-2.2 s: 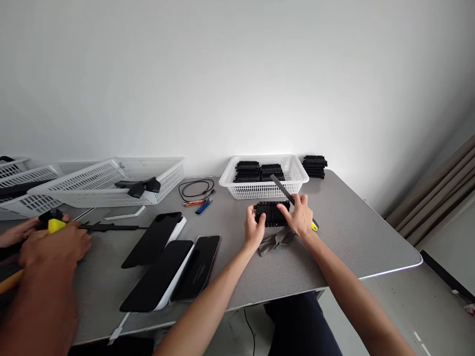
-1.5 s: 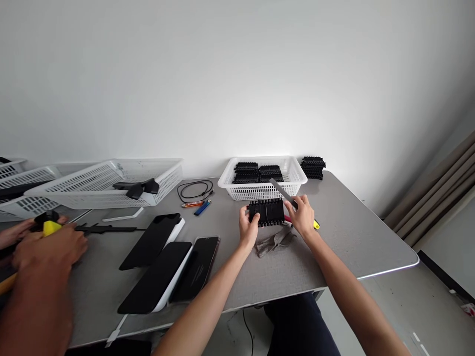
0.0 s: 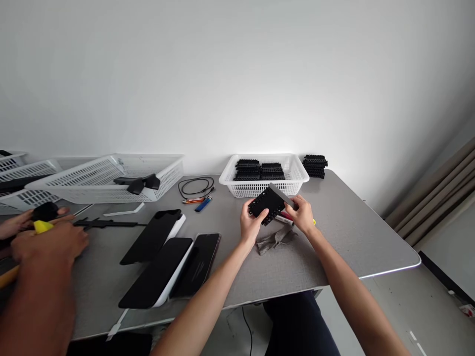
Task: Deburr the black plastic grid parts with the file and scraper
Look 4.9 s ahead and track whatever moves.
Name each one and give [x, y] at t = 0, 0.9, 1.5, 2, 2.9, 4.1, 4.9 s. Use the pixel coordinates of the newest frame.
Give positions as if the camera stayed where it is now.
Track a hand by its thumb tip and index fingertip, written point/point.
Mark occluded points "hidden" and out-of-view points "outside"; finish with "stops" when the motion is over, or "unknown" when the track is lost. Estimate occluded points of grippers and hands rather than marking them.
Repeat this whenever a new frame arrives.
metal file with black and yellow handle: [292, 204] [286, 206] [284, 209] [283, 210] [295, 203] [290, 206] [290, 205]

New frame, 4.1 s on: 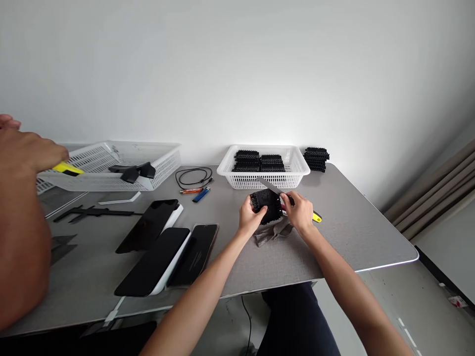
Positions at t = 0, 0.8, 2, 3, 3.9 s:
metal file with black and yellow handle: [289, 199] [289, 198] [293, 190] [287, 204] [298, 197]
left hand: [267, 206]/[261, 198] [265, 203]/[255, 189] [267, 203]/[261, 196] [267, 203]/[262, 200] [260, 200]/[254, 193]
right hand: [282, 195]/[283, 201] [279, 198]/[284, 203] [289, 193]/[288, 196] [276, 200]/[284, 203] [289, 193]/[295, 197]

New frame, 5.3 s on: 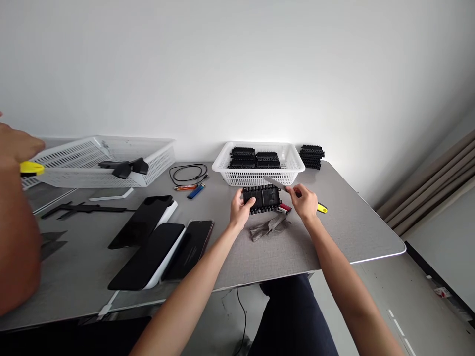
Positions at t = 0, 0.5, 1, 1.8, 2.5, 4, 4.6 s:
metal file with black and yellow handle: [294, 193] [288, 190] [289, 193] [284, 195] [288, 190] [279, 199] [287, 188]
left hand: [257, 197]/[251, 190] [265, 203]/[258, 195] [259, 199]/[254, 191] [237, 192]/[237, 190] [260, 209]/[260, 185] [258, 198]/[249, 190] [257, 196]/[248, 194]
right hand: [287, 188]/[291, 194] [271, 195]/[284, 188] [280, 191]/[285, 199] [272, 197]/[277, 199] [283, 191]/[285, 197] [271, 197]/[276, 204] [284, 185]/[281, 194]

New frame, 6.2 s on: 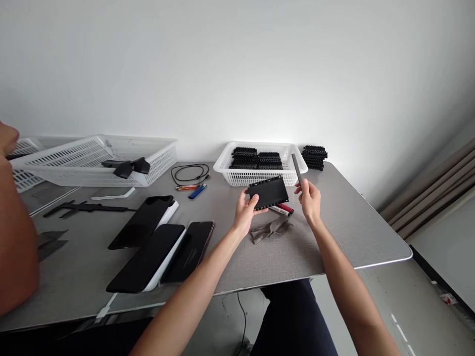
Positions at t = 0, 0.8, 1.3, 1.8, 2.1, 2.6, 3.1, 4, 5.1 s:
black plastic grid part: [268, 193] [269, 193] [269, 193] [271, 194] [267, 196] [263, 196] [264, 194] [272, 191] [249, 198]
metal file with black and yellow handle: [301, 183] [290, 202] [289, 202] [292, 202] [297, 198] [297, 198] [292, 195] [289, 199] [286, 199]
left hand: [259, 195]/[254, 191] [264, 200]/[254, 182] [263, 201]/[254, 181] [264, 202]/[255, 183] [259, 196]/[254, 186] [256, 196]/[252, 186] [258, 197]/[249, 190] [266, 207]/[255, 193] [255, 198]/[234, 198]
right hand: [302, 181]/[292, 192] [277, 197]/[291, 206] [278, 197]/[292, 206] [279, 197]/[293, 206] [285, 194]/[298, 204] [284, 196]/[298, 205] [279, 196]/[289, 200] [282, 200]/[279, 191] [274, 202]/[274, 199]

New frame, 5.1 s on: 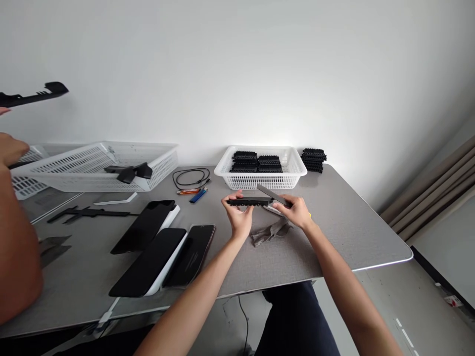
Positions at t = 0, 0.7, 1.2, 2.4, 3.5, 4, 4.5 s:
black plastic grid part: [249, 201] [254, 206] [255, 206] [247, 201] [265, 209] [266, 204] [269, 199]
left hand: [255, 201]/[235, 201] [252, 208]/[242, 202] [251, 208]/[242, 201] [248, 204]/[234, 199] [258, 213]/[259, 209] [259, 211]/[253, 210] [267, 203]/[251, 187]
right hand: [274, 204]/[275, 202] [272, 205]/[282, 215] [273, 204]/[283, 214] [279, 202]/[289, 211] [267, 209]/[284, 212] [278, 202]/[291, 211] [283, 197]/[287, 203]

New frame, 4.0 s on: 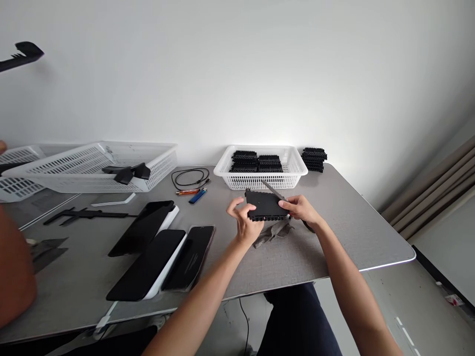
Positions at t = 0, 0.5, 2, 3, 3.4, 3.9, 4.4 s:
metal file with black and yellow handle: [287, 203] [294, 196] [295, 205] [304, 202] [304, 199] [293, 200] [301, 191]
left hand: [260, 212]/[253, 211] [267, 203]/[251, 187] [257, 206]/[258, 202] [255, 205]/[253, 200] [256, 205]/[254, 200] [266, 212]/[264, 202] [265, 208]/[258, 199]
right hand: [279, 202]/[292, 211] [284, 197]/[288, 203] [279, 203]/[294, 213] [289, 199]/[305, 210] [295, 193]/[308, 206] [281, 206]/[285, 208] [294, 190]/[297, 199]

